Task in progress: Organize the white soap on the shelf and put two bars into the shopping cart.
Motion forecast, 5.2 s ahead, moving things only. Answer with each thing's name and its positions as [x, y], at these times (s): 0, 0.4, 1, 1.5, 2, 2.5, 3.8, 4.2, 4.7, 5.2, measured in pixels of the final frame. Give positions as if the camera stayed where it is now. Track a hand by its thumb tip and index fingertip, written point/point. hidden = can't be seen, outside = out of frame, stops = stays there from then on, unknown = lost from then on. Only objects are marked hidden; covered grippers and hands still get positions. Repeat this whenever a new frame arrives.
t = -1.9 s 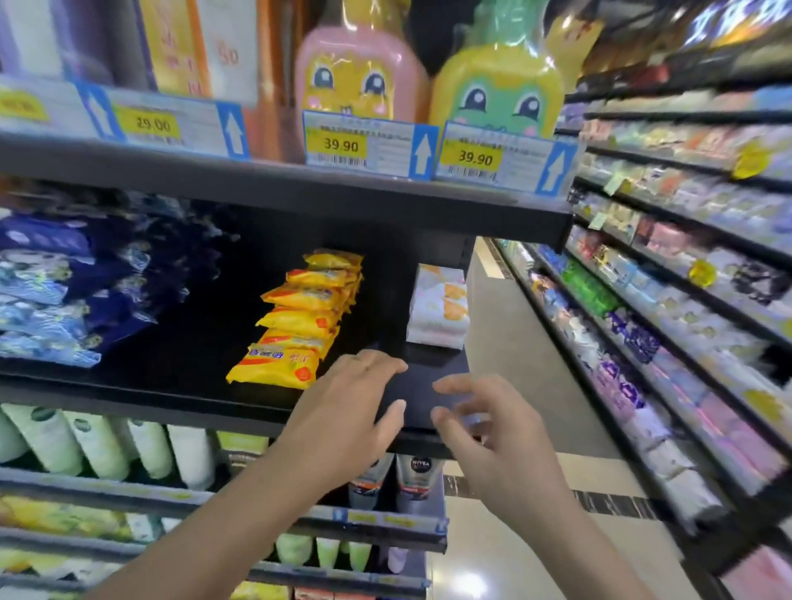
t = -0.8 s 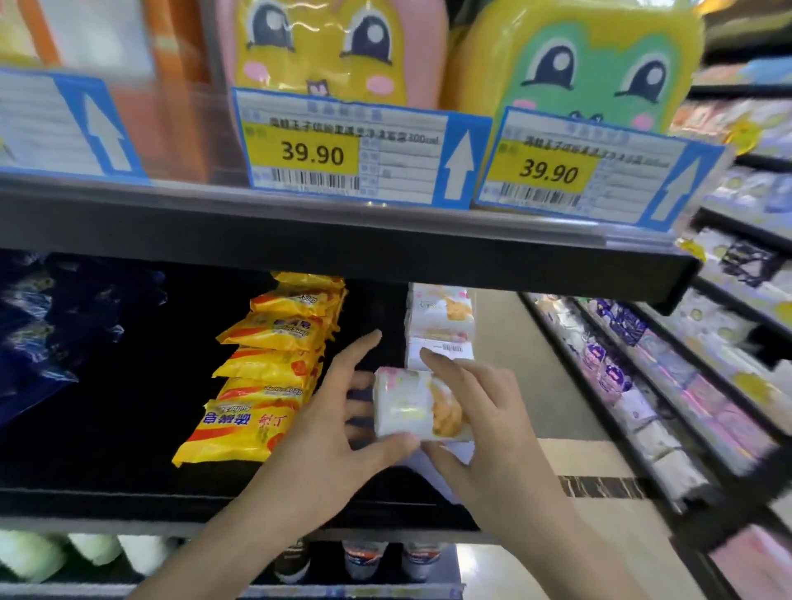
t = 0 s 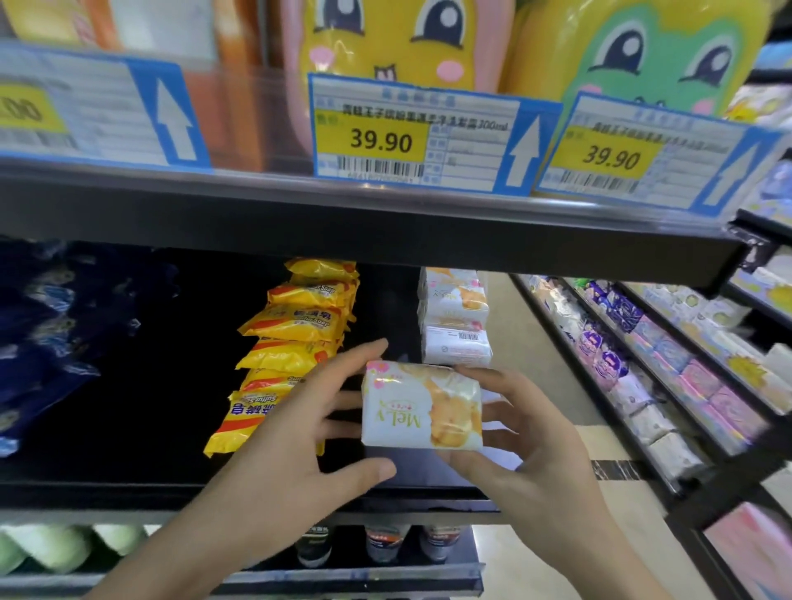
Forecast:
white MeLy soap bar: [422, 407] [410, 424] [433, 425] [430, 412] [412, 411] [420, 423] [416, 408] [398, 432] stops
white MeLy soap bar: [455, 344] [455, 344] [455, 344] [455, 344] [455, 344] [455, 344] [446, 349] [449, 358] [432, 360] [419, 380]
left hand: [393, 468]/[388, 343] [367, 457]/[392, 381] [405, 448]/[409, 390] [407, 428]/[406, 391] [386, 403]/[396, 391] [374, 388]/[396, 382] [384, 394]/[397, 358] [395, 363]/[397, 349] [415, 391]/[400, 323] [386, 425]/[382, 352]
right hand: [439, 454]/[453, 389] [437, 475]/[443, 400] [461, 463]/[455, 397] [451, 442]/[462, 378] [439, 468]/[446, 375] [441, 450]/[445, 400] [459, 365]/[454, 333] [452, 375]/[452, 343] [433, 397]/[451, 337] [419, 430]/[460, 332]

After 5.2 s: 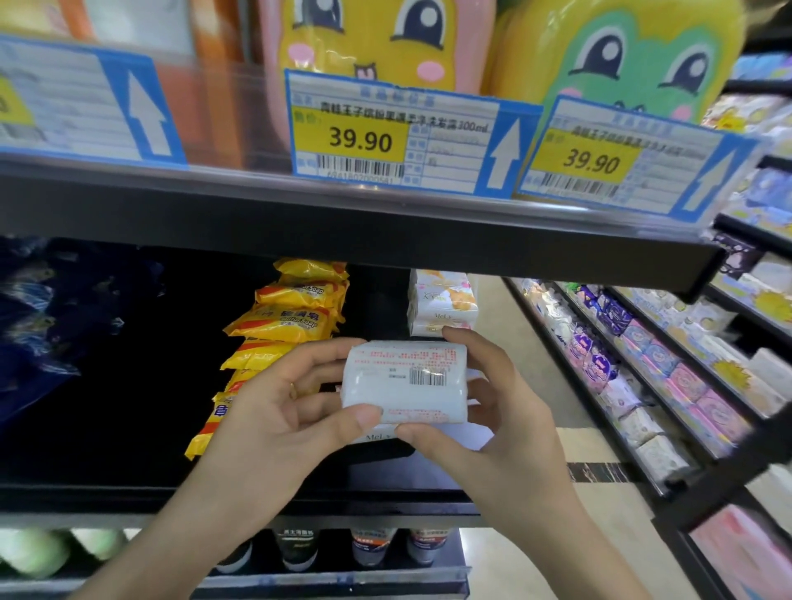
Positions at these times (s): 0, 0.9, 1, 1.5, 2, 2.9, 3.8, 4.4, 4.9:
white MeLy soap bar: [381, 434] [381, 434] [381, 434] [381, 434] [381, 434] [402, 416] [528, 495] outside outside
white MeLy soap bar: [405, 382] [402, 395] [405, 398] [399, 392] [390, 390] [462, 393] [635, 561] outside hidden
left hand: [369, 428]/[367, 354] [364, 425]/[380, 353] [364, 429]/[382, 358] [374, 410]/[383, 376] [368, 376]/[381, 393] [412, 419]/[410, 371] [536, 472]/[527, 458] outside outside
right hand: [403, 432]/[446, 334] [407, 427]/[419, 374] [417, 415]/[419, 381] [426, 443]/[453, 344] [416, 436]/[407, 367] [450, 422]/[467, 365] [606, 566]/[639, 495] outside unknown

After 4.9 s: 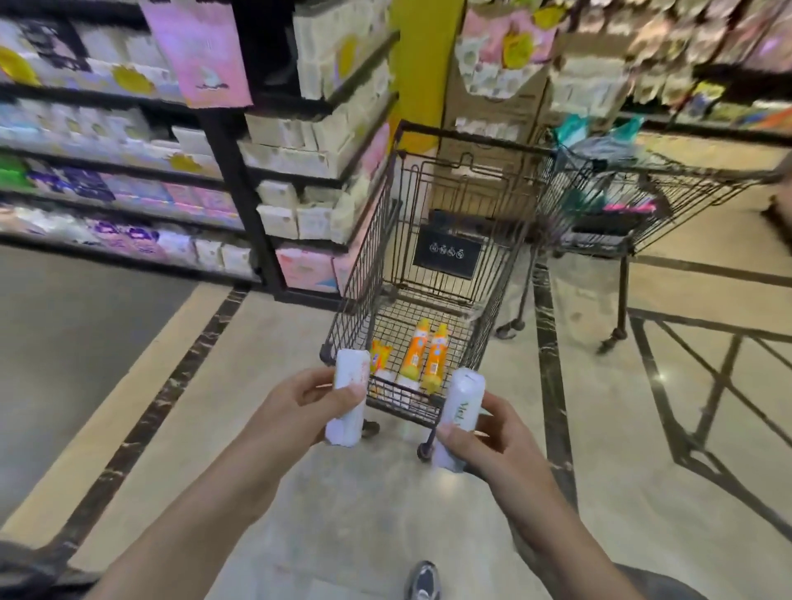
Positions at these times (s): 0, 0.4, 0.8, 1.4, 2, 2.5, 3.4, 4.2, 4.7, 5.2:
white MeLy soap bar: [348, 397] [387, 315] [390, 319] [386, 366] [386, 374] [386, 319] hidden hidden hidden hidden
white MeLy soap bar: [458, 419] [460, 322] [437, 339] [410, 382] [408, 381] [403, 324] hidden hidden hidden hidden
left hand: [369, 390]/[359, 374] [394, 315]/[382, 305] [401, 320]/[385, 312] [392, 366]/[369, 358] [398, 379]/[374, 367] [381, 305]/[388, 296] outside unknown
right hand: [432, 434]/[455, 395] [454, 316]/[454, 321] [423, 333]/[442, 337] [395, 377]/[419, 384] [394, 376]/[414, 385] [405, 306]/[404, 305] [110, 506]/[96, 514] unknown

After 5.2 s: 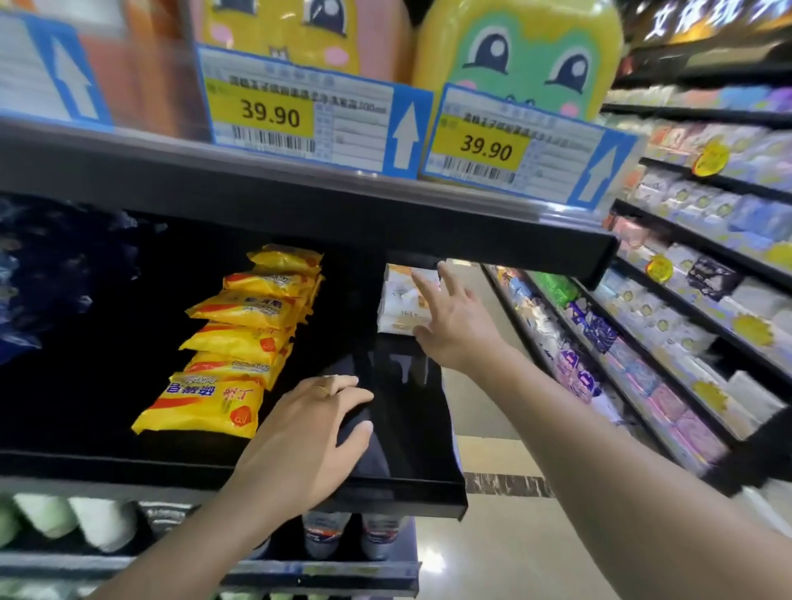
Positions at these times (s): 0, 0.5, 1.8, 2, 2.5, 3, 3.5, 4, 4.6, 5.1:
white MeLy soap bar: [406, 303] [405, 303] [346, 389] [348, 391] [343, 410] [334, 391] [324, 388] [329, 391] [348, 386] [350, 399]
left hand: [372, 410]/[374, 375] [367, 404]/[366, 368] [256, 374]/[297, 302] [282, 417]/[318, 332] [310, 432]/[324, 374] [305, 395]/[315, 368] [294, 365]/[313, 372] [298, 361]/[309, 376] [302, 413]/[318, 341] [328, 392]/[332, 376]
right hand: [419, 324]/[418, 270] [420, 321]/[405, 287] [363, 447]/[376, 362] [369, 447]/[375, 362] [371, 430]/[361, 383] [369, 438]/[407, 355] [357, 445]/[357, 369] [377, 415]/[358, 371] [367, 412]/[370, 371] [383, 407]/[377, 374]

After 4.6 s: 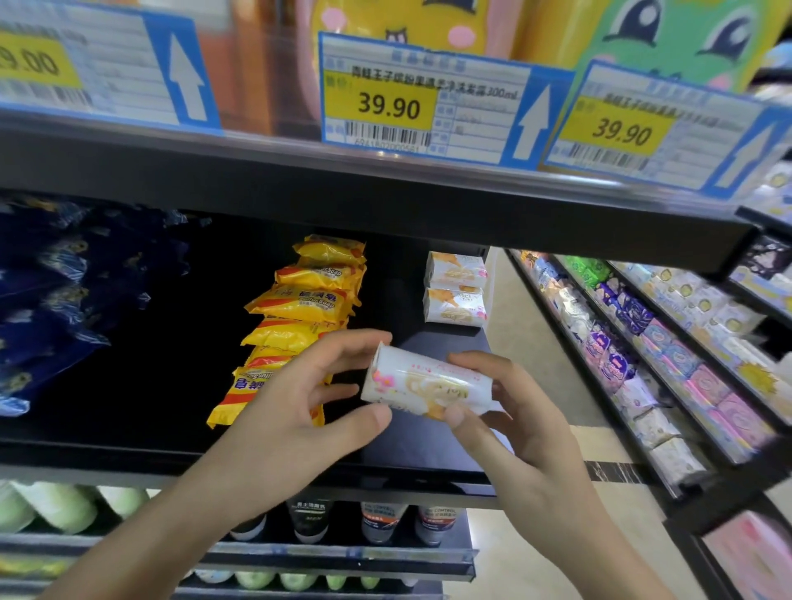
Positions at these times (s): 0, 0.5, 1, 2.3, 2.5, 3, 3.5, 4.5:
white MeLy soap bar: [428, 385] [429, 398] [425, 397] [382, 339] stops
white MeLy soap bar: [457, 271] [457, 271] [457, 271] [444, 270] [442, 271] [433, 349] [416, 417] [421, 408]
left hand: [380, 412]/[392, 338] [403, 390]/[404, 373] [399, 370]/[405, 382] [416, 432]/[414, 409] [416, 432]/[413, 409] [396, 379]/[402, 360] [389, 402]/[392, 366] [361, 441]/[412, 361]
right hand: [447, 410]/[450, 369] [464, 406]/[454, 371] [424, 445]/[420, 372] [456, 276]/[454, 258] [456, 275]/[444, 250] [447, 380]/[435, 330] [427, 463]/[485, 359] [439, 467]/[449, 377]

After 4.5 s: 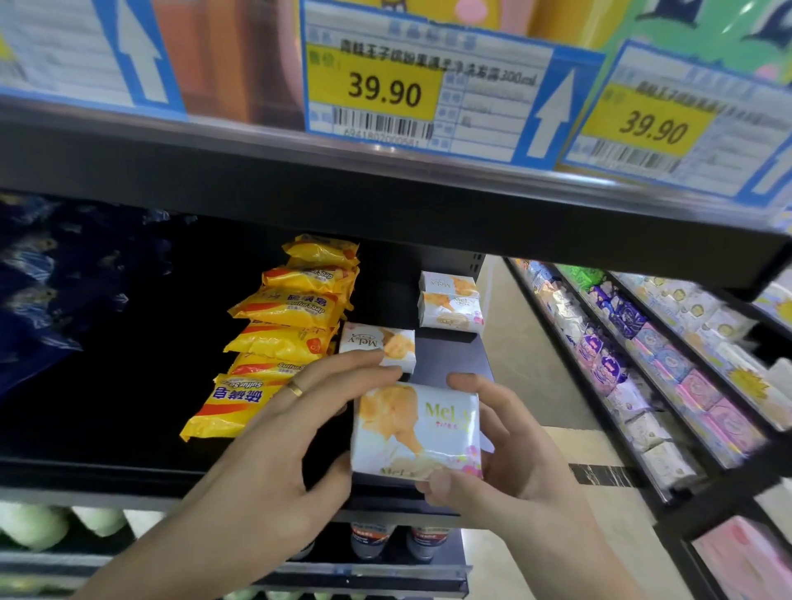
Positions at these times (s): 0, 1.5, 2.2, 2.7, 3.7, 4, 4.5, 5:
white MeLy soap bar: [416, 433] [404, 404] [398, 411] [404, 413] [400, 426] [390, 398] [369, 387] [372, 390]
left hand: [350, 460]/[406, 376] [384, 410]/[398, 370] [374, 390]/[395, 382] [347, 360]/[371, 360] [394, 410]/[387, 406] [359, 383]/[339, 346] [376, 476]/[390, 441] [375, 471]/[383, 448]
right hand: [434, 491]/[446, 393] [451, 467]/[476, 364] [435, 454]/[425, 403] [442, 442]/[431, 391] [408, 490]/[420, 393] [400, 440]/[396, 378] [386, 414]/[379, 375] [450, 322]/[448, 292]

